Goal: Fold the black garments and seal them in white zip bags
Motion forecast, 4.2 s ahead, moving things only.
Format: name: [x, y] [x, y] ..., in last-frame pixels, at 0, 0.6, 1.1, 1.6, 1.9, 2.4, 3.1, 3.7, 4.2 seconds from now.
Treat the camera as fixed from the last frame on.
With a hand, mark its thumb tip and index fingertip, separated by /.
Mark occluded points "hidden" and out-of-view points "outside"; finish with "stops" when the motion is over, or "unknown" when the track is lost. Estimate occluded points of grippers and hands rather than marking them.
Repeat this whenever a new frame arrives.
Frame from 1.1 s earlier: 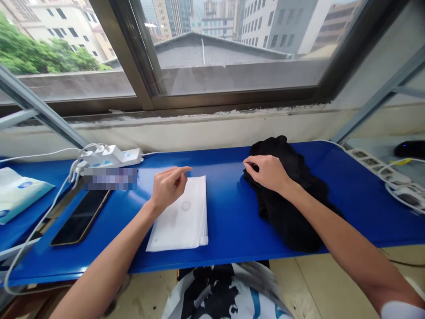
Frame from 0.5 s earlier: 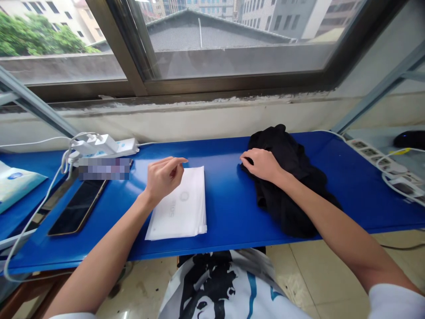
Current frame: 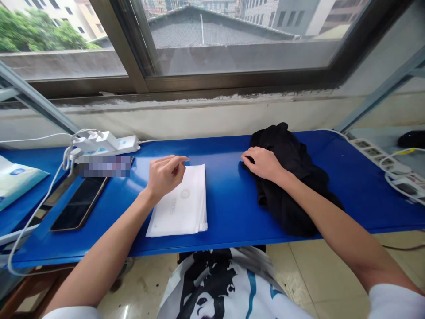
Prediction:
stack of white zip bags: [181, 203] [181, 203] [181, 203] [175, 207] [177, 196] [187, 166] [181, 164] [180, 167] [174, 211]
left hand: [181, 162]/[189, 163] [178, 161]/[186, 162] [174, 162]/[171, 169] [172, 174]/[169, 172] [172, 162]/[174, 160] [177, 170]/[150, 148] [173, 174]/[172, 172] [164, 184]/[163, 191] [149, 216]/[151, 202]
right hand: [244, 157]/[242, 161] [241, 163]/[244, 163] [252, 160]/[253, 162] [255, 161]/[256, 163] [242, 165]/[241, 152] [209, 167]/[206, 154] [209, 171]/[209, 161] [205, 172]/[208, 175] [274, 158]/[264, 151]

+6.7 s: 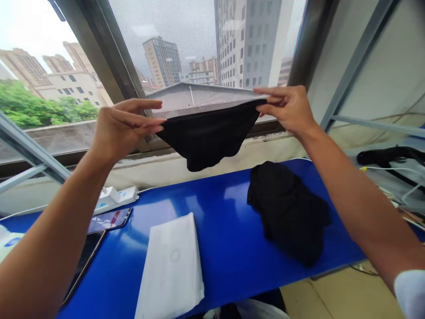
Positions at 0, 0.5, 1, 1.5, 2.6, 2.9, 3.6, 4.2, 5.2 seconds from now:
stack of white zip bags: [171, 266] [171, 266] [160, 262] [163, 259] stops
black underwear: [209, 135] [227, 230] [227, 230] [226, 225] [235, 237] [236, 239] [227, 224] [233, 209] [239, 215]
left hand: [167, 129]/[166, 124] [157, 237]/[151, 225] [155, 232]/[148, 220] [217, 274]/[224, 246] [198, 209]/[206, 206] [205, 206]/[204, 205] [206, 203]/[201, 200] [214, 225]/[211, 222] [229, 234]/[229, 229]

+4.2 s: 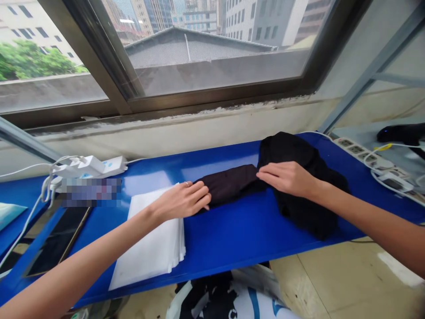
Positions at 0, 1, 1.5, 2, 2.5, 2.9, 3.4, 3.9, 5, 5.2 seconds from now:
black underwear: [229, 185] [236, 192] [232, 190] [231, 189] [227, 190] [229, 190] [228, 190] [223, 195] [215, 178] [213, 178]
left hand: [208, 201]/[205, 198] [224, 210]/[224, 205] [214, 206]/[226, 202] [216, 194]/[216, 187] [217, 196]/[213, 201] [217, 193]/[215, 182] [204, 196]/[218, 193] [206, 194]/[209, 187] [207, 180]/[203, 163] [204, 184]/[198, 155]
right hand: [264, 175]/[256, 177] [244, 206]/[237, 216] [231, 222]/[223, 225] [220, 172]/[216, 168] [224, 214]/[214, 185] [226, 199]/[221, 168] [238, 192]/[226, 179] [240, 185]/[237, 182] [224, 163]/[224, 138] [219, 177]/[206, 166]

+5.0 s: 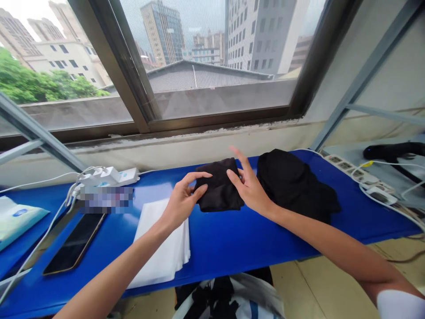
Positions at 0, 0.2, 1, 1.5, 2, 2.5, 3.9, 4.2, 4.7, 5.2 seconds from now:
black underwear: [219, 185] [218, 185] [229, 230] [234, 213] [235, 201] [240, 187] [214, 186] [209, 171] [222, 174] [235, 177]
white zip bag with logo: hidden hidden [171, 204] [203, 207] [207, 208] [213, 198] [207, 189] [208, 174] [221, 182] [234, 178]
left hand: [213, 186]/[209, 172] [211, 188]/[206, 166] [173, 220]/[173, 212] [213, 236]/[220, 199] [201, 195]/[192, 182] [216, 202]/[216, 194] [209, 190]/[206, 183] [185, 169]/[182, 163] [243, 166]/[242, 168] [218, 162]/[218, 166]
right hand: [227, 173]/[227, 153] [222, 183]/[212, 175] [233, 225]/[222, 212] [228, 215]/[218, 200] [228, 211]/[224, 191] [230, 200]/[226, 186] [234, 175]/[226, 162] [233, 175]/[230, 174] [234, 174]/[232, 176] [259, 158]/[249, 164]

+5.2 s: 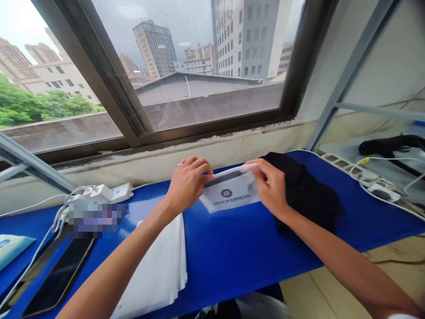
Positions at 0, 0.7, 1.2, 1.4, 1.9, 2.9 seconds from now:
stack of white zip bags: [155, 267] [155, 267] [155, 267] [144, 263] [163, 257] [163, 260]
white zip bag with logo: [228, 191] [194, 182] [170, 186] [169, 189] [164, 194] [164, 194]
left hand: [210, 173]/[211, 178] [185, 178]/[186, 176] [170, 176]/[162, 169] [178, 179]/[175, 171] [187, 188]/[186, 176] [187, 188]/[187, 176]
right hand: [252, 167]/[243, 173] [234, 176]/[236, 184] [172, 261]/[167, 249] [164, 303]/[148, 275] [187, 293]/[171, 266] [186, 298]/[166, 263]

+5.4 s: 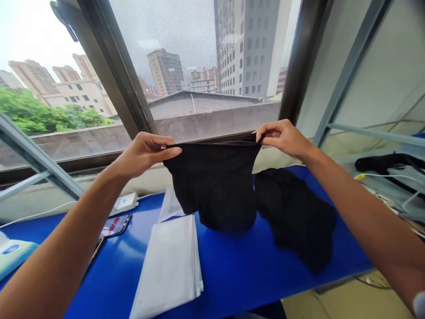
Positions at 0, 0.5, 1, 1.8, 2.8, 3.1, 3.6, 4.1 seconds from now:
black underwear: [216, 183] [218, 188] [219, 174] [195, 173] [216, 152] [220, 184] [238, 241] [238, 241]
right hand: [258, 144]/[257, 143] [249, 156]/[246, 156] [267, 132]/[265, 134] [216, 200]/[216, 185] [258, 119]/[258, 120] [292, 193]/[283, 191] [270, 211]/[264, 194] [248, 229]/[237, 221]

